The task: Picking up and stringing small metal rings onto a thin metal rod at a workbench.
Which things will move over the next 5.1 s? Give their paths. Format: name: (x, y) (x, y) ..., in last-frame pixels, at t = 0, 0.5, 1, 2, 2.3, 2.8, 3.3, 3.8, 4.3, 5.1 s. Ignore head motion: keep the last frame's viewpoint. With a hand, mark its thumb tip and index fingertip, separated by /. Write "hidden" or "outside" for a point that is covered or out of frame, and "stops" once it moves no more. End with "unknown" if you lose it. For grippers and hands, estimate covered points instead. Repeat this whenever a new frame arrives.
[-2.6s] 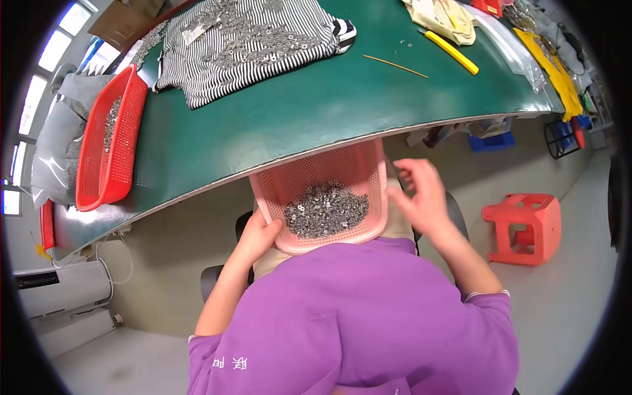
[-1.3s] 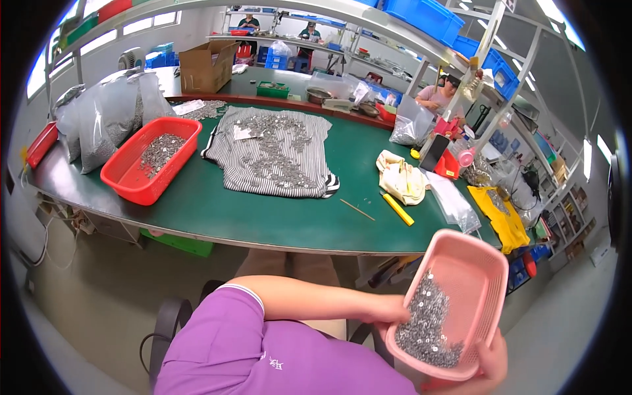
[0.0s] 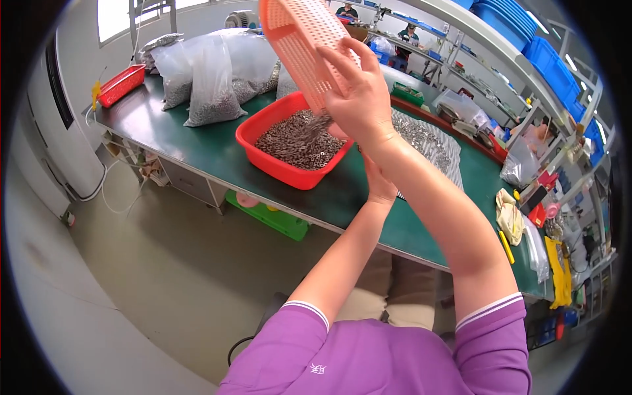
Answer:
pink plastic basket: (308, 49) (445, 82) (510, 356) (405, 292) (393, 296) (405, 300) stops
pile of small metal rings: (425, 140) (425, 140) (425, 140) (425, 140) (425, 140) (425, 140) (425, 140) (435, 164) (437, 172) (437, 184)
left hand: (395, 152)/(384, 133) (398, 148)/(377, 127) (397, 160)/(386, 145) (403, 175)/(395, 168) (403, 188)/(396, 174) (409, 174)/(395, 154) (413, 169)/(411, 154) (416, 167)/(408, 148) (427, 169)/(421, 158) (428, 177)/(421, 158)
right hand: (335, 87)/(318, 50) (490, 119)/(500, 85) (528, 358)/(523, 342) (437, 308)/(447, 298) (426, 311)/(436, 299) (452, 234)/(444, 217) (406, 131)/(405, 123) (414, 144)/(413, 143) (428, 163)/(424, 162) (423, 164)/(421, 164)

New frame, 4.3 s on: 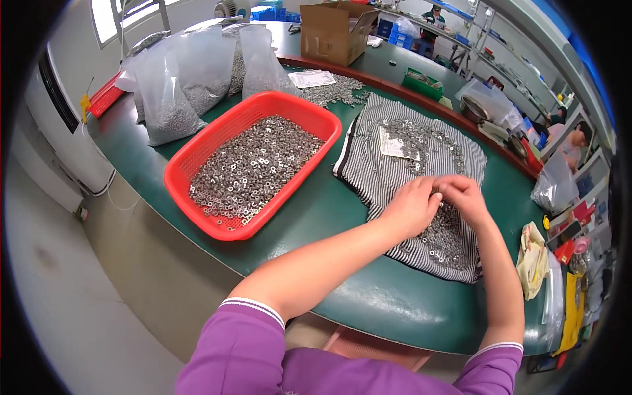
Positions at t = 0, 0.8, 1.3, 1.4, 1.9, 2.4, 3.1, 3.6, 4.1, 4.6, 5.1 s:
pile of small metal rings: (439, 219) (444, 227) (429, 241) (428, 245) (436, 251) (430, 244) stops
left hand: (436, 197)/(430, 178) (436, 206)/(431, 179) (424, 198)/(428, 183) (426, 198)/(431, 187) (436, 221)/(435, 219) (431, 352)/(460, 322) (441, 307)/(458, 296) (430, 332)/(460, 309) (429, 337)/(456, 311) unknown
right hand: (440, 184)/(435, 181) (435, 183)/(432, 181) (426, 223)/(425, 216) (429, 235)/(426, 230) (459, 234)/(457, 225) (478, 228)/(475, 221) (447, 235)/(446, 230) (455, 242)/(452, 235) (450, 244)/(447, 236) (453, 235)/(452, 231) (505, 214)/(503, 214)

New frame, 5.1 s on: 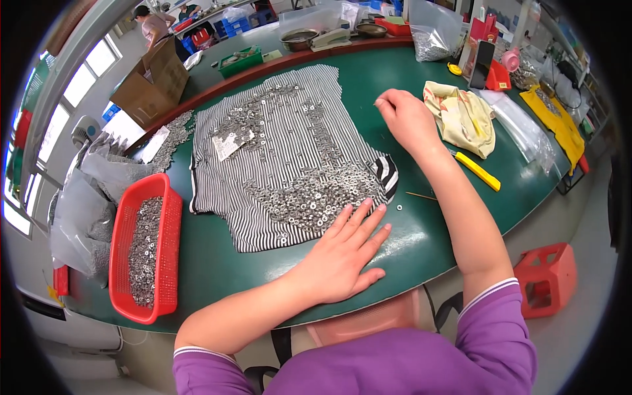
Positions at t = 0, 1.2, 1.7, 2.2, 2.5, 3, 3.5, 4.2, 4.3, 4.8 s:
black and white striped shirt: (283, 156) (283, 156) (283, 156) (286, 156) (283, 153) (276, 134) (269, 126) stops
pile of small metal rings: (321, 195) (322, 196) (317, 204) (321, 191) (321, 191) (321, 191) (309, 154) (321, 182) (325, 186) (317, 185)
left hand: (379, 272)/(388, 223) (308, 194)/(276, 169) (310, 184)/(307, 173) (244, 169)/(233, 162) (236, 150)/(231, 150) (228, 123)/(224, 122) (287, 130)/(285, 131) (307, 158)/(303, 151) (312, 164)/(306, 156) (278, 159)/(263, 143)
right hand: (377, 103)/(379, 104) (326, 176)/(325, 164) (315, 188)/(316, 178) (346, 131)/(339, 118) (332, 106)/(327, 106) (321, 85)/(318, 83) (297, 135)/(301, 131) (310, 163)/(308, 153) (314, 169)/(310, 159) (313, 143)/(302, 132)

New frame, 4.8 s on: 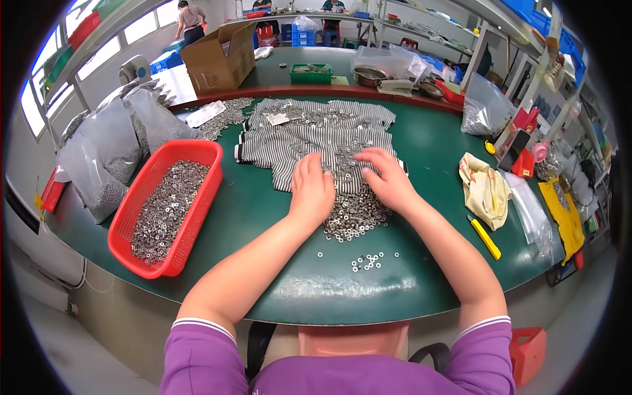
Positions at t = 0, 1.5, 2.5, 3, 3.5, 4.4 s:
pile of small metal rings: (354, 210) (371, 219) (343, 221) (345, 233) (345, 235) (354, 229)
left hand: (329, 175)/(320, 156) (358, 205)/(351, 180) (337, 228)/(323, 195) (349, 246)/(340, 203) (353, 259)/(338, 209) (354, 279)/(356, 231)
right hand: (363, 173)/(357, 160) (382, 194)/(375, 182) (369, 210)/(365, 201) (353, 232)/(349, 208) (352, 244)/(350, 210) (441, 245)/(443, 228)

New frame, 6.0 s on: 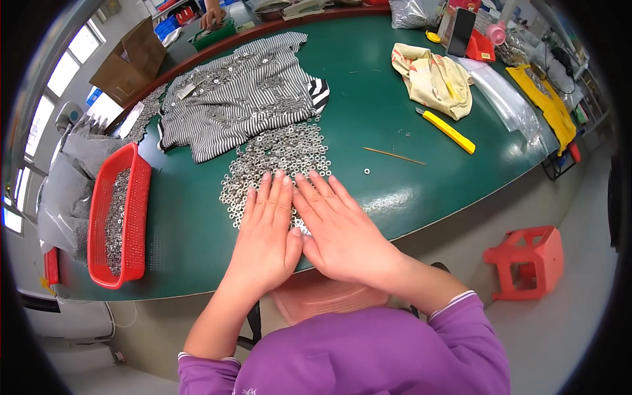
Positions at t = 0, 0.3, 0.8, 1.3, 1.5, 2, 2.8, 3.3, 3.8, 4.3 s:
thin brass-colored rod: (394, 155) (394, 155) (410, 134) (344, 159) (356, 153) (304, 209) (364, 168) (368, 186) (333, 218) (305, 233)
pile of small metal rings: (276, 170) (278, 173) (280, 171) (277, 177) (274, 176) (273, 177) (268, 183) stops
left hand: (293, 229)/(285, 181) (291, 230)/(279, 181) (294, 220)/(278, 174) (288, 228)/(273, 180) (301, 244)/(297, 192) (286, 240)/(276, 186) (272, 257)/(221, 200) (279, 261)/(251, 216) (268, 259)/(255, 237) (267, 254)/(271, 245)
right hand: (304, 236)/(299, 188) (398, 172)/(403, 154) (424, 144)/(432, 149) (378, 173)/(373, 155) (381, 169)/(374, 163) (335, 209)/(326, 200) (391, 182)/(382, 171) (409, 195)/(401, 185) (387, 220)/(373, 211) (363, 229)/(348, 223)

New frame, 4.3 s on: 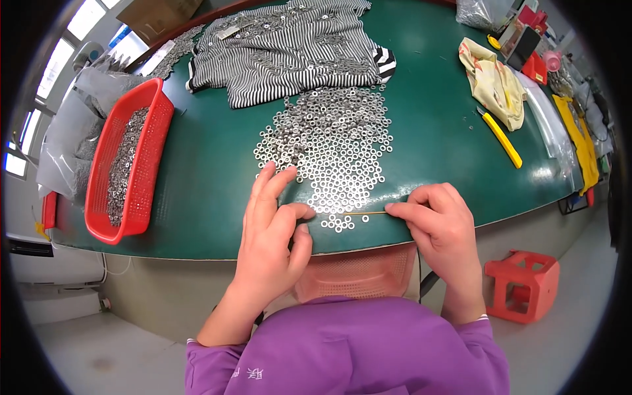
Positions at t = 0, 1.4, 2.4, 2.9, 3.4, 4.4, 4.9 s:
thin brass-colored rod: (363, 212) (333, 215) (349, 201) (360, 259) (371, 188) (389, 173) (333, 212)
left hand: (300, 226)/(309, 216) (283, 224)/(299, 178) (289, 216)/(302, 170) (284, 220)/(295, 168) (296, 219)/(318, 165) (314, 217)/(324, 156) (281, 209)/(271, 154)
right hand: (409, 218)/(397, 208) (383, 221)/(366, 212) (403, 206)/(387, 195) (411, 245)/(397, 239) (420, 195)/(406, 184) (433, 185)/(423, 175) (380, 218)/(365, 210)

